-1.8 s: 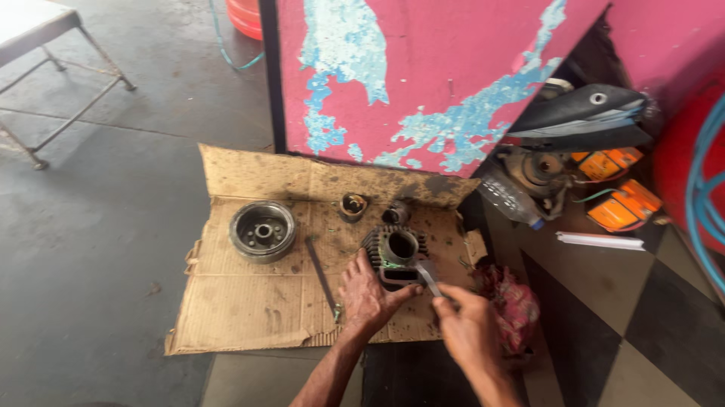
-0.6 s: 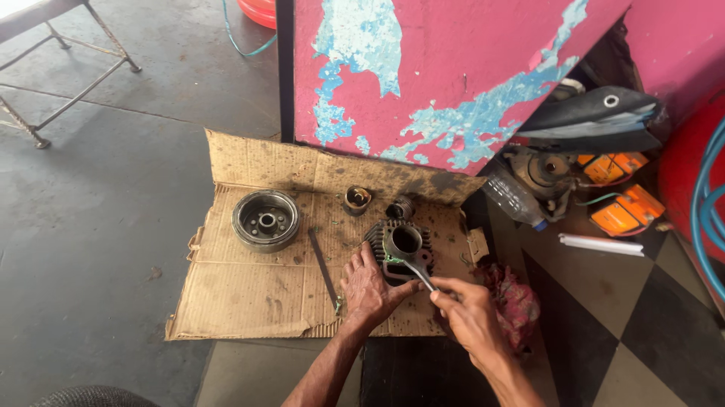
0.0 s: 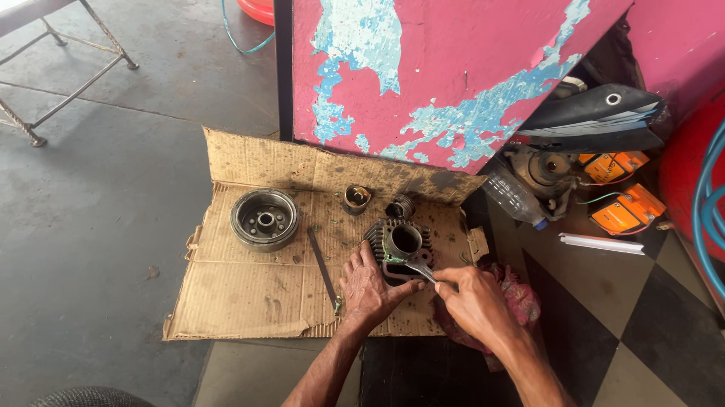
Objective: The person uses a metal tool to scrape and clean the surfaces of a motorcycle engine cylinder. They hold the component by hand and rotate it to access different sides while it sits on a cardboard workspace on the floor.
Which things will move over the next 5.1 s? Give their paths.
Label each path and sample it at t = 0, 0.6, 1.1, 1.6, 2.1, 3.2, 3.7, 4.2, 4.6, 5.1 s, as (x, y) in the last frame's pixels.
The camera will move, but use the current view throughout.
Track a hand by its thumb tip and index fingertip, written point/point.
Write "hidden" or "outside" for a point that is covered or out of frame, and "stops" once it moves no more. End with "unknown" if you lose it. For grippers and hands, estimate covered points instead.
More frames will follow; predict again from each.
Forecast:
flat metal scraper: (425, 271) (420, 267) (429, 271) (425, 271) (421, 267) (422, 273) (422, 277) (433, 284) (396, 282) (397, 282)
left hand: (423, 289)/(363, 242) (422, 290)/(364, 244) (425, 288)/(363, 242) (425, 289)/(365, 242) (424, 289)/(364, 243) (422, 287)/(364, 242) (419, 286)/(362, 241) (420, 287)/(361, 241) (409, 266)/(358, 236) (412, 269)/(360, 241)
right hand: (438, 286)/(436, 276) (435, 278)/(434, 271) (442, 292)/(439, 283) (438, 287)/(438, 278) (435, 280)/(433, 274) (430, 291)/(429, 278) (432, 300)/(433, 287) (431, 308)/(435, 291) (401, 307)/(403, 288) (397, 304)/(398, 288)

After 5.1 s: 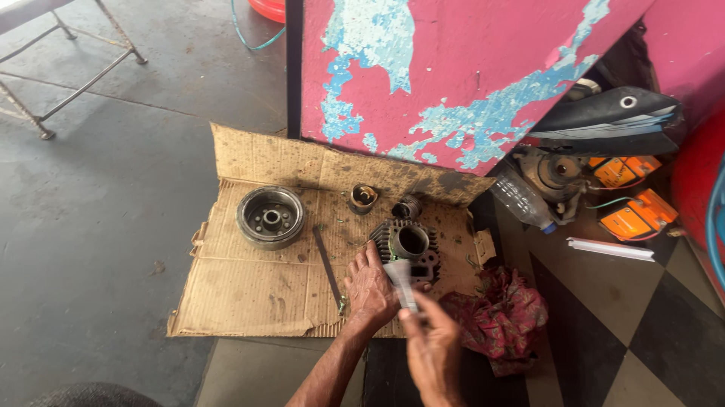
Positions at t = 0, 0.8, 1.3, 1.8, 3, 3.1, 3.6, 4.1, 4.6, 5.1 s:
flat metal scraper: (403, 285) (433, 285) (431, 274) (430, 279) (427, 284) (436, 285) (424, 282) (422, 275) (419, 277) (409, 281)
left hand: (419, 272)/(366, 242) (428, 293)/(370, 244) (429, 293)/(371, 244) (425, 293)/(367, 242) (427, 292)/(367, 245) (427, 294)/(369, 246) (424, 292)/(369, 247) (427, 292)/(369, 245) (424, 290)/(369, 247) (409, 289)/(369, 242)
right hand: (403, 308)/(405, 292) (445, 311)/(445, 294) (443, 291)/(444, 281) (437, 295)/(437, 284) (430, 303)/(432, 291) (440, 311)/(441, 297) (433, 301)/(437, 290) (431, 289)/(433, 283) (422, 295)/(427, 284) (399, 292)/(412, 281)

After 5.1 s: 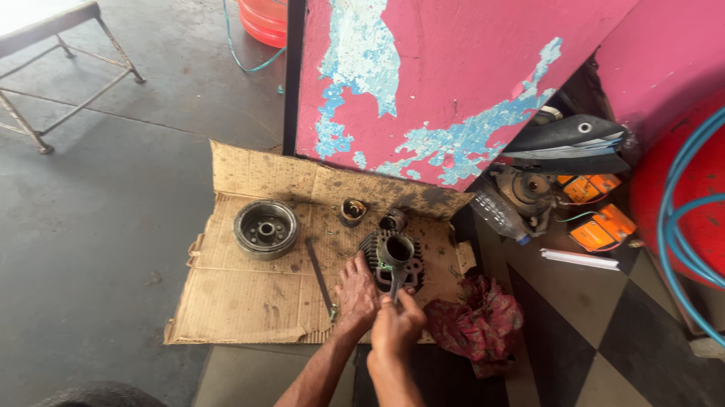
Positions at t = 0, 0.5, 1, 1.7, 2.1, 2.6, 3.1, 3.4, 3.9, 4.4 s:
flat metal scraper: (397, 284) (415, 286) (407, 281) (397, 278) (420, 294) (429, 298) (428, 297) (434, 301) (425, 301) (416, 290)
left hand: (396, 293)/(359, 250) (411, 294)/(362, 253) (411, 292)/(361, 254) (395, 293)/(361, 257) (413, 297)/(363, 256) (403, 306)/(363, 235) (398, 297)/(369, 233) (411, 295)/(362, 250) (409, 299)/(363, 237) (404, 296)/(364, 240)
right hand: (387, 294)/(399, 285) (418, 310)/(421, 292) (418, 299)/(416, 286) (394, 293)/(395, 284) (418, 316)/(425, 301) (432, 324)/(438, 306) (433, 325)/(435, 308) (437, 328)/(441, 310) (433, 330)/(434, 310) (429, 309)/(430, 301)

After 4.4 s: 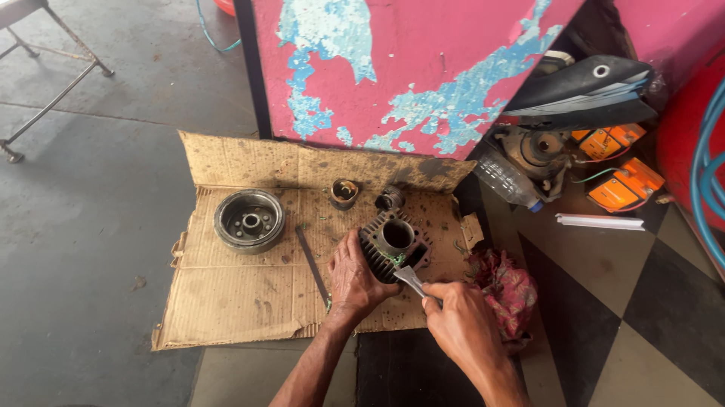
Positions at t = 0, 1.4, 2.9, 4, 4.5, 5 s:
flat metal scraper: (412, 282) (411, 268) (417, 270) (414, 264) (417, 267) (415, 286)
left hand: (402, 286)/(354, 229) (410, 274)/(348, 233) (398, 287)/(354, 229) (419, 270)/(352, 236) (412, 281)/(351, 240) (382, 293)/(350, 221)
right hand: (427, 302)/(430, 292) (417, 285)/(419, 273) (433, 286)/(432, 275) (421, 284)/(421, 271) (425, 290)/(425, 276) (425, 313)/(425, 292)

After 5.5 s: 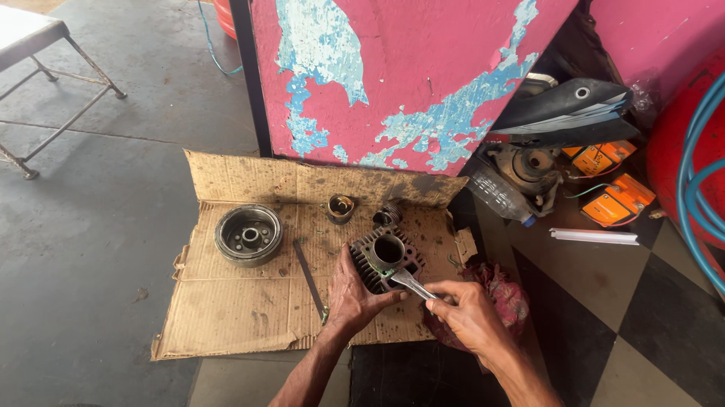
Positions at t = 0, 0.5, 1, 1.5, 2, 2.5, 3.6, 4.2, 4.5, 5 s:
flat metal scraper: (413, 285) (413, 282) (409, 280) (409, 284) (408, 281) (429, 291) (404, 285) (395, 286) stops
left hand: (406, 300)/(344, 246) (406, 300)/(347, 242) (398, 302)/(359, 233) (395, 300)/(359, 237) (398, 294)/(356, 237) (400, 292)/(355, 238) (392, 309)/(351, 227) (381, 300)/(360, 231) (385, 297)/(358, 235) (402, 290)/(356, 237)
right hand: (428, 305)/(424, 288) (428, 295)/(423, 284) (423, 290)/(418, 280) (420, 299)/(416, 291) (413, 300)/(414, 286) (435, 317)/(436, 299) (420, 302)/(421, 294) (403, 297)/(408, 289) (397, 300)/(403, 292) (396, 297)/(401, 290)

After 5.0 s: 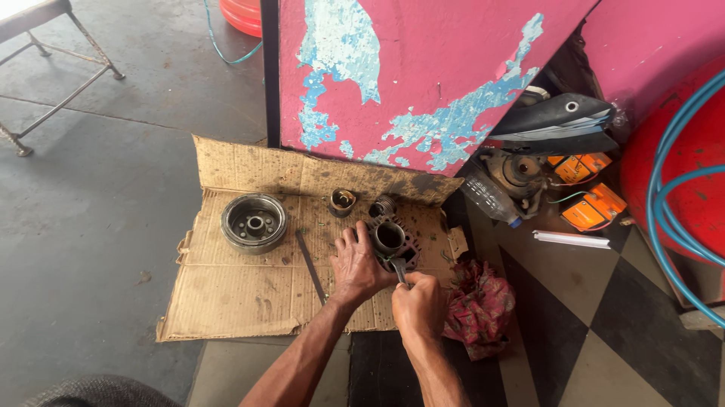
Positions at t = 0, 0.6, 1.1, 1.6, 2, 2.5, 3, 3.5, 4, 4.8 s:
flat metal scraper: (400, 270) (403, 263) (429, 268) (407, 276) (408, 273) (401, 271) (400, 270) (411, 270) (404, 266) (397, 271)
left hand: (404, 277)/(361, 225) (399, 264)/(357, 222) (402, 273)/(360, 218) (385, 289)/(369, 211) (392, 290)/(362, 213) (386, 283)/(361, 217) (393, 280)/(356, 218) (393, 279)/(356, 218) (391, 281)/(356, 219) (397, 283)/(356, 218)
right hand: (400, 283)/(404, 277) (402, 277)/(409, 269) (432, 290)/(434, 276) (417, 296)/(415, 282) (418, 286)/(416, 278) (408, 284)/(410, 276) (401, 284)/(406, 276) (419, 290)/(420, 277) (414, 280)/(415, 271) (398, 290)/(403, 278)

